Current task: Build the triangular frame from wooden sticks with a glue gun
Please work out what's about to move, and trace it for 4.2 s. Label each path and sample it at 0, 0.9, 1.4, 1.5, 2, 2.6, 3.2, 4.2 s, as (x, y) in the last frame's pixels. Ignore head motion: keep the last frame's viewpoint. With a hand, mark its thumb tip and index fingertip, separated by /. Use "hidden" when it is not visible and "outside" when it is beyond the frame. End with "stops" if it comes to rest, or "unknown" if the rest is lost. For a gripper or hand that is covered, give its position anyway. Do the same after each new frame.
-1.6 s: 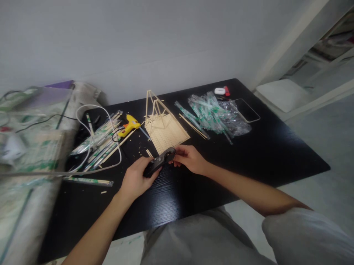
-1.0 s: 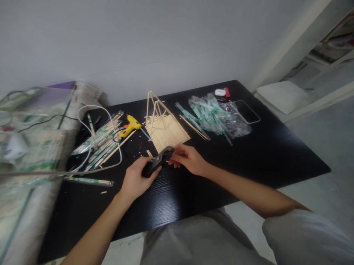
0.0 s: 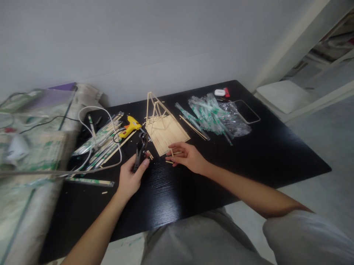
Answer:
black cutting pliers: (140, 152) (145, 154) (146, 154) (146, 154) (147, 156) (150, 157) (151, 159) (151, 155)
short wooden stick piece: (178, 152) (183, 150) (185, 148) stops
short wooden stick piece: (169, 162) (168, 162) (167, 169) (167, 167) (176, 154) stops
left hand: (148, 160)/(148, 155) (150, 162)/(151, 158) (151, 162)/(152, 158) (152, 163)/(152, 158) (153, 164)/(152, 159) stops
right hand: (170, 159)/(169, 148) (171, 167)/(164, 161) (169, 173)/(160, 167) (168, 173)/(160, 167) (179, 147)/(177, 140) (178, 154)/(171, 150) (179, 149)/(178, 150) (184, 134)/(185, 135)

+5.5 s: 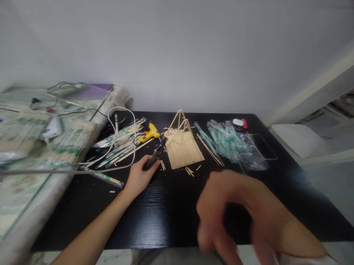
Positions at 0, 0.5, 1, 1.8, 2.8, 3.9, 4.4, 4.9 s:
black cutting pliers: (155, 154) (135, 145) (136, 144) (138, 151) (159, 157) stops
left hand: (158, 161)/(157, 161) (133, 157)/(129, 153) (133, 157)/(128, 154) (138, 160)/(132, 154) (165, 177)/(162, 171) stops

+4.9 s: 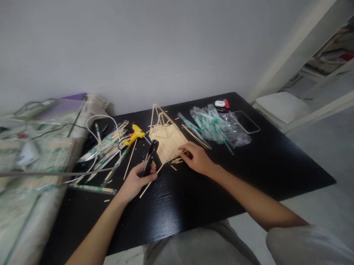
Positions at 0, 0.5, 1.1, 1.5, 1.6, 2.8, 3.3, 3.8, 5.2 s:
black cutting pliers: (149, 158) (153, 163) (129, 153) (157, 168) (154, 166) (160, 168) (160, 168) (161, 169) (160, 172)
long wooden stick: (152, 181) (157, 181) (158, 168) (168, 174) (169, 165) (175, 168) (174, 168) hidden hidden
left hand: (158, 175)/(155, 170) (160, 181)/(157, 175) (145, 163)/(144, 161) (160, 173)/(158, 168) (156, 171)/(155, 163) (161, 175)/(158, 168) (162, 175)/(157, 175) (162, 176)/(158, 171) (161, 177)/(158, 176)
right hand: (181, 155)/(178, 152) (175, 164)/(175, 164) (176, 173)/(176, 171) (169, 177)/(162, 171) (171, 170)/(165, 164) (174, 165)/(171, 167) (173, 165)/(170, 166) (172, 166)/(173, 171) (172, 168)/(171, 174)

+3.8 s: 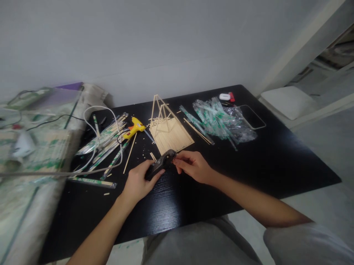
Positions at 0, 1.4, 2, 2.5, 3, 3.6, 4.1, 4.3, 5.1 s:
left hand: (161, 171)/(158, 166) (160, 172)/(158, 170) (161, 171)/(158, 168) (159, 173)/(160, 166) (158, 173)/(159, 168) (160, 172)/(159, 168) (160, 174)/(160, 165) (160, 174)/(160, 166) (158, 171)/(159, 183)

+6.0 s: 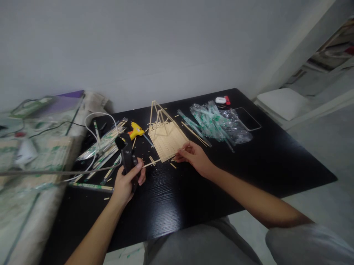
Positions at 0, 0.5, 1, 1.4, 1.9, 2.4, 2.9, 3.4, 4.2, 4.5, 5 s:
black cutting pliers: (128, 158) (106, 155) (126, 155) (131, 136) (132, 134) (141, 134) (159, 164) (159, 174) (157, 177) (157, 178) (157, 163)
long wooden stick: (155, 162) (151, 168) (159, 179) (158, 170) (156, 165) (159, 161) (170, 148) (168, 148) (168, 149) (168, 149) (173, 135)
left hand: (143, 163)/(142, 165) (133, 159)/(131, 162) (145, 160)/(141, 166) (149, 146)/(144, 151) (150, 143)/(146, 147) (156, 143)/(152, 149) (167, 172)/(162, 161) (170, 177)/(164, 171) (168, 179)/(163, 172) (168, 179)/(163, 172) (155, 166)/(156, 158)
right hand: (178, 150)/(183, 150) (174, 168)/(170, 166) (169, 175)/(168, 176) (169, 186)/(166, 181) (168, 189)/(167, 184) (168, 191)/(166, 181) (171, 168)/(171, 160) (170, 172)/(169, 162) (169, 174)/(170, 163) (169, 174)/(171, 163) (173, 161)/(176, 151)

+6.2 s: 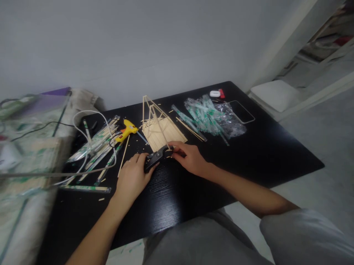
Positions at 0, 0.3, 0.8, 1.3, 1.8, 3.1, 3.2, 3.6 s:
black cutting pliers: (157, 158) (158, 158) (159, 159) (159, 159) (150, 152) (157, 163) (155, 161) (154, 156)
long wooden stick: (161, 130) (161, 131) (161, 131) (162, 131) (163, 134) (162, 139) (165, 134) (162, 131)
left hand: (155, 163)/(148, 156) (153, 165)/(147, 161) (154, 166)/(148, 163) (153, 167)/(149, 164) (147, 160)/(145, 154) (164, 171)/(158, 162) (158, 167)/(153, 159) (150, 162)/(146, 154)
right hand: (172, 154)/(166, 145) (172, 155)/(166, 145) (173, 155)/(166, 147) (173, 155)/(167, 147) (168, 160)/(172, 146) (166, 167)/(172, 153) (168, 162)/(175, 149) (174, 152)/(178, 146)

